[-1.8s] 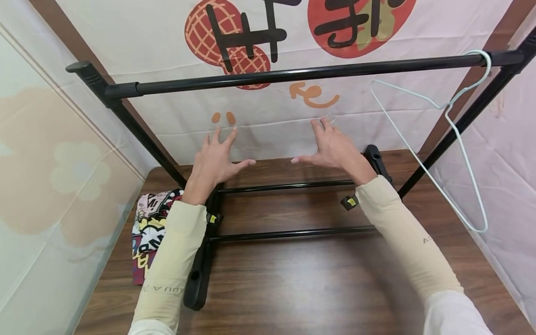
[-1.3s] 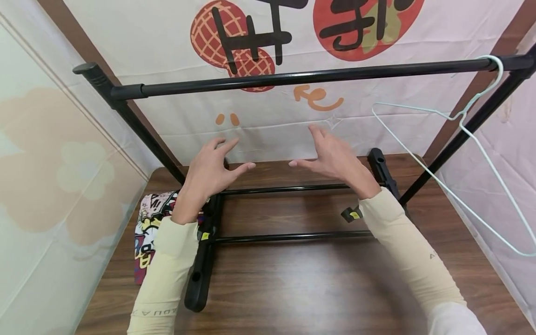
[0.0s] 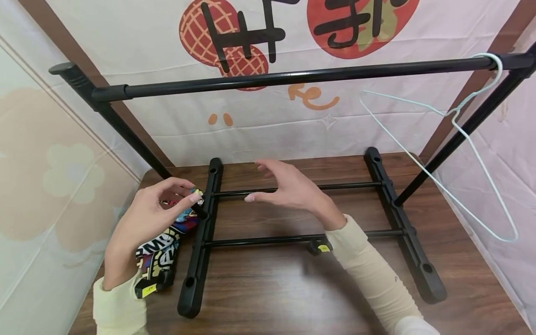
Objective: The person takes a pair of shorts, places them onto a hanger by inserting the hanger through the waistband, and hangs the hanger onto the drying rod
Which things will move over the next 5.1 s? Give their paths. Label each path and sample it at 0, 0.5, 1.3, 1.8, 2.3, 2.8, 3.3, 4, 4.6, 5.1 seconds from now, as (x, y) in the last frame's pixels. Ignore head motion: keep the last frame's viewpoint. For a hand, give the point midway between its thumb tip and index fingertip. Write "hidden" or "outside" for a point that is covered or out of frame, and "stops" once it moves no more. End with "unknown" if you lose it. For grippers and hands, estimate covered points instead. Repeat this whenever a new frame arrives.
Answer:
colorful comic-print shorts: (162, 244) (162, 244) (162, 244) (162, 244) (164, 240) (166, 244) (160, 247) (178, 250) (249, 221) (292, 193)
left hand: (185, 193) (161, 199) (135, 204) (130, 206) (136, 208) (139, 216) (133, 220) (160, 221) (226, 193) (254, 174)
right hand: (241, 180) (221, 195) (176, 217) (157, 214) (156, 210) (161, 207) (151, 216) (173, 218) (245, 188) (294, 165)

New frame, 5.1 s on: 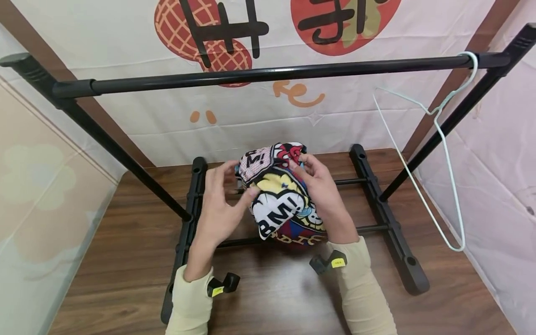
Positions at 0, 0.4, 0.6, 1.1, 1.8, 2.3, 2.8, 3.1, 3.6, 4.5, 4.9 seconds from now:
colorful comic-print shorts: (281, 195) (281, 203) (281, 203) (256, 208) (256, 218) (263, 218) (255, 191) (281, 187) (285, 186) (259, 189) (262, 194)
left hand: (240, 175) (263, 191) (260, 189) (223, 171) (241, 178) (235, 190) (218, 172) (230, 174) (252, 179) (203, 172) (196, 169)
right hand: (281, 165) (273, 163) (275, 160) (280, 157) (248, 173) (278, 159) (289, 153) (308, 141) (304, 148) (311, 147) (307, 151)

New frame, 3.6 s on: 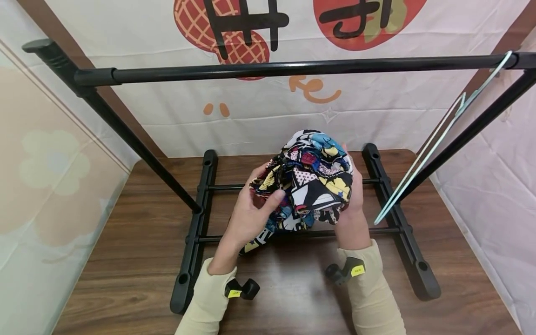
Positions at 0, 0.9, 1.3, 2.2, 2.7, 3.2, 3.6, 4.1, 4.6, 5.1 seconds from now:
colorful comic-print shorts: (303, 184) (277, 185) (279, 191) (279, 194) (280, 199) (278, 181) (266, 176) (281, 209) stops
left hand: (267, 175) (219, 166) (211, 163) (204, 171) (207, 175) (154, 132) (130, 129) (217, 192) (232, 174) (230, 186)
right hand: (323, 145) (329, 144) (324, 149) (327, 160) (350, 163) (383, 109) (375, 121) (343, 163) (337, 171) (364, 161)

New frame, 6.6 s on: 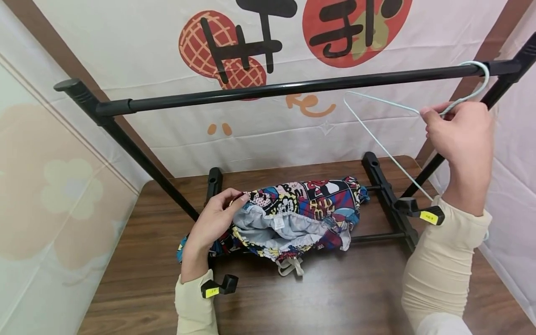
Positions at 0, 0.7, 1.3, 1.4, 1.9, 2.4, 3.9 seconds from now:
light blue wire hanger: (431, 138) (430, 127) (378, 169) (366, 171) (317, 181) (295, 205) (311, 220)
left hand: (236, 198) (238, 197) (237, 197) (238, 197) (235, 197) (231, 192) (247, 232)
right hand: (412, 112) (415, 101) (369, 155) (362, 162) (333, 182) (297, 202) (312, 220)

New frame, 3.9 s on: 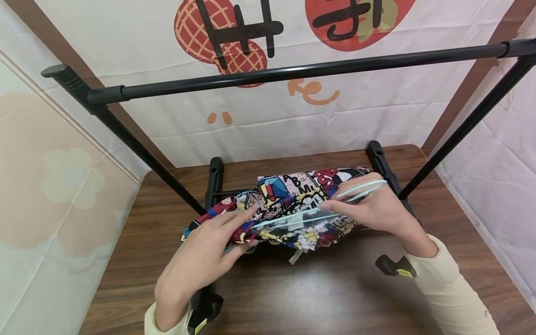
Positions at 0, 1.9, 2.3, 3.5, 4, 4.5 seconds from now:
colorful comic-print shorts: (283, 209) (296, 191) (305, 234) hidden (350, 210) (336, 220)
light blue wire hanger: (314, 212) (228, 142) (314, 207) hidden (402, 137) (347, 161)
left hand: (248, 224) (173, 189) (232, 222) (233, 243) (212, 216) (174, 199)
right hand: (315, 211) (382, 226) (368, 189) unknown

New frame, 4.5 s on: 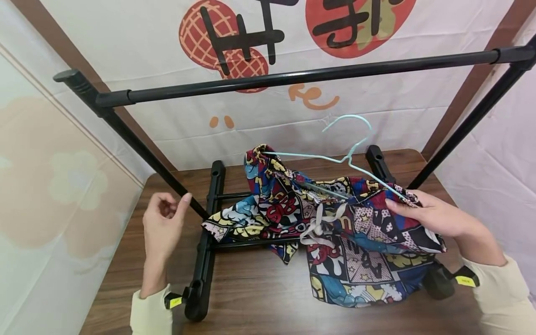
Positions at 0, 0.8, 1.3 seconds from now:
colorful comic-print shorts: (331, 225) (334, 205) hidden
light blue wire hanger: (343, 167) (378, 131) hidden
left hand: (174, 199) (172, 168) (177, 169)
right hand: (370, 207) (397, 189) unknown

